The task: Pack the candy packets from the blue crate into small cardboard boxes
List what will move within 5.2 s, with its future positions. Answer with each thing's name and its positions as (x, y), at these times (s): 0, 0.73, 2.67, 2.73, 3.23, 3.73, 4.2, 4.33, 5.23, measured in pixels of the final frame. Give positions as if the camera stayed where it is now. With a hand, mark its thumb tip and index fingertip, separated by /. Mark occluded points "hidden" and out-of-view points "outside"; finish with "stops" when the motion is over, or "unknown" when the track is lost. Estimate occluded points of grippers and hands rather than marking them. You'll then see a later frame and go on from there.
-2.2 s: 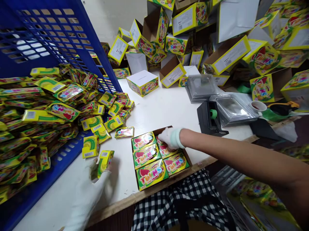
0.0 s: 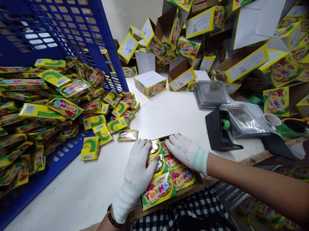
small cardboard candy box: (167, 172) (164, 169) (177, 187) (177, 187) (177, 187) (177, 187) (177, 187) (177, 187) (168, 172)
yellow-green candy packets: (128, 135) (127, 135) (122, 148) (135, 149) (181, 148) (172, 144) (180, 155) (180, 155) hidden
yellow-green candy packets: (90, 148) (90, 148) (90, 148) (90, 148) (90, 148) (95, 145) (168, 141) (168, 137) (157, 147)
left hand: (156, 156)/(154, 144) (138, 146)/(139, 136) (120, 161)/(119, 145) (127, 160)/(133, 146) (126, 152)/(117, 140) (107, 152)/(95, 142) (163, 157)/(153, 134) (167, 150)/(165, 133) (153, 150)/(154, 142)
right hand: (171, 147)/(167, 144) (174, 162)/(163, 151) (175, 166)/(168, 161) (177, 157)/(171, 148) (179, 147)/(169, 142) (170, 155)/(168, 153) (185, 142)/(168, 123) (192, 150)/(178, 111) (169, 140)/(165, 137)

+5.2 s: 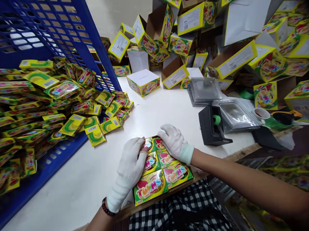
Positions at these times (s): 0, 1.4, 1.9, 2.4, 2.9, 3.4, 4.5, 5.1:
yellow-green candy packets: (95, 133) (147, 147) (142, 146) (142, 146) hidden hidden hidden hidden
yellow-green candy packets: (111, 124) (111, 124) (116, 130) (120, 135) (153, 151) (170, 143) (164, 137) (162, 139)
left hand: (145, 149)/(146, 141) (131, 159)/(141, 156) unknown
right hand: (161, 138)/(158, 136) (163, 166)/(149, 152) (175, 167)/(172, 168) (177, 161)/(172, 162) (177, 168)/(171, 155) (175, 140)/(170, 137) (168, 127)/(164, 126) (167, 136)/(161, 134)

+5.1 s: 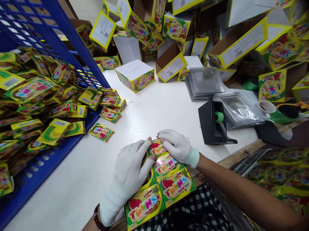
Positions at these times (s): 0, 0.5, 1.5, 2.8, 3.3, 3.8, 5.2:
small cardboard candy box: (157, 183) (156, 178) (155, 180) (153, 157) (153, 157) (153, 157) (155, 177)
clear plastic lid: (239, 109) (239, 109) (239, 109) (239, 109) (230, 104) (231, 104) (154, 167)
left hand: (152, 156)/(152, 141) (150, 154)/(151, 142) (146, 157)/(148, 139) (161, 161)/(161, 144) unknown
right hand: (164, 142)/(156, 140) (160, 140)/(154, 140) (167, 133)/(166, 136) (220, 105)/(217, 104) (238, 107)/(234, 107) (240, 103)/(241, 100) (170, 141)/(164, 138)

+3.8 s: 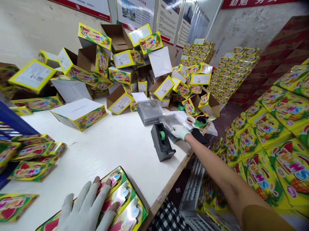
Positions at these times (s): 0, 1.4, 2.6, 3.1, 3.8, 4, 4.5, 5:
small cardboard candy box: (99, 209) outside outside outside outside outside (99, 228) (107, 185)
clear plastic lid: (171, 125) (106, 227) outside outside outside outside (100, 223) (108, 179)
right hand: (169, 126)/(170, 123) (120, 177)/(115, 177) unknown

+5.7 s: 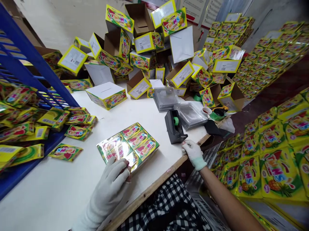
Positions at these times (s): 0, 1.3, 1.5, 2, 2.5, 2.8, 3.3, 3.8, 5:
small cardboard candy box: (128, 148) (126, 149) (130, 147) (129, 146) (133, 138) stops
clear plastic lid: (128, 145) (125, 146) (129, 144) (129, 144) (132, 136) (133, 136) (132, 134) (133, 136) (131, 137)
left hand: (124, 175)/(131, 173) (109, 155)/(105, 148) (105, 157)/(102, 152) (115, 179)/(121, 173) (132, 163)/(134, 160) (132, 162)/(134, 160) (132, 160)/(134, 161) (131, 162)/(135, 156) (133, 157)/(138, 155)
right hand: (182, 143)/(184, 145) (147, 136)/(149, 131) (137, 128)/(136, 121) (129, 175)/(120, 164) (185, 129)/(181, 132) (183, 134)/(182, 136) (183, 142)/(184, 146) (144, 155)/(146, 160) (127, 119)/(129, 120)

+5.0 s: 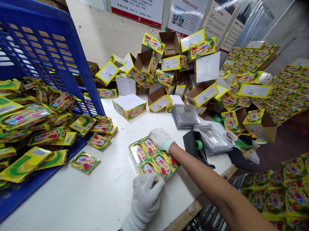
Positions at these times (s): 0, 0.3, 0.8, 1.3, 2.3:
small cardboard candy box: (154, 158) (146, 171) (144, 170) (138, 166) (139, 165)
clear plastic lid: (154, 157) (146, 168) (144, 168) (138, 163) (139, 162)
left hand: (157, 184)/(161, 182) (126, 183)/(129, 179) (159, 190)/(162, 178) (151, 186)/(156, 181) (150, 198)/(156, 199)
right hand: (150, 135)/(150, 135) (166, 150)/(166, 159) (174, 161)/(166, 163) (153, 141)/(149, 142) (142, 167)/(139, 155)

